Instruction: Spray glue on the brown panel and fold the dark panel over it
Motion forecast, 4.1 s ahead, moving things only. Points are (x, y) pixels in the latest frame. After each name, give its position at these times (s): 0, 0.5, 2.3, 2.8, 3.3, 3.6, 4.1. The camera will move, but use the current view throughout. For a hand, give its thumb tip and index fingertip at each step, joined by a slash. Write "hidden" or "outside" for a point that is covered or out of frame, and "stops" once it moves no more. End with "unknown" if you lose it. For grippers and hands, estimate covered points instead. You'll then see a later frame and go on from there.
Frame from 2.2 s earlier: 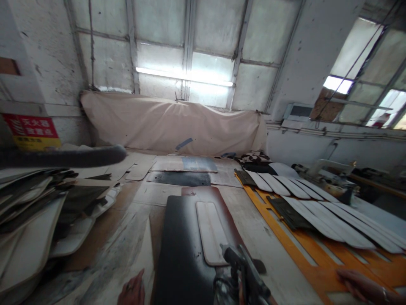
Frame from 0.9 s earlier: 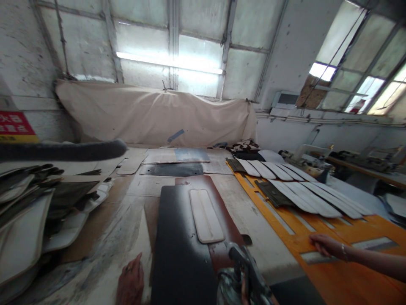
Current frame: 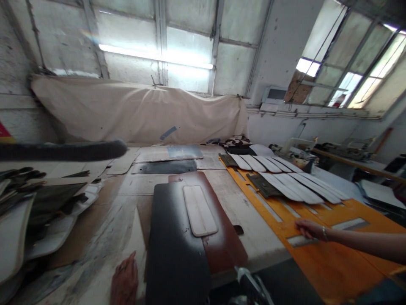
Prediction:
metal spray gun with glue cup: (250, 290) (229, 291) (219, 222) (225, 220) (234, 224) (241, 240) (254, 271)
right hand: (301, 213)/(298, 230) (299, 215)/(300, 233) (221, 221)/(219, 221) (227, 217)/(225, 218) (236, 224)/(233, 225) (243, 242)/(239, 238) (265, 268)/(268, 267)

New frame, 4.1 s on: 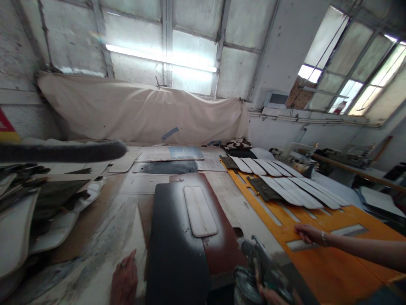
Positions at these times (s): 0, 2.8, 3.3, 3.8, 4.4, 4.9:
metal spray gun with glue cup: (255, 271) (113, 241) outside outside outside outside
right hand: (265, 268)/(268, 268) (213, 252)/(206, 251) (266, 241)/(271, 253) (289, 220)/(284, 223) (290, 214)/(293, 235) (261, 230)/(253, 228)

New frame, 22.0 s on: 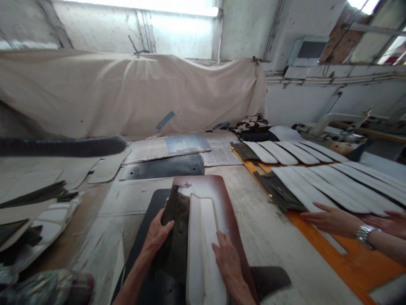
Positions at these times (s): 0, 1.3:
white padded panel with dark olive flap: (195, 244) (198, 261)
left hand: (174, 220)/(173, 212) outside/(182, 269)
right hand: (218, 244)/(217, 234) (203, 229)/(197, 217)

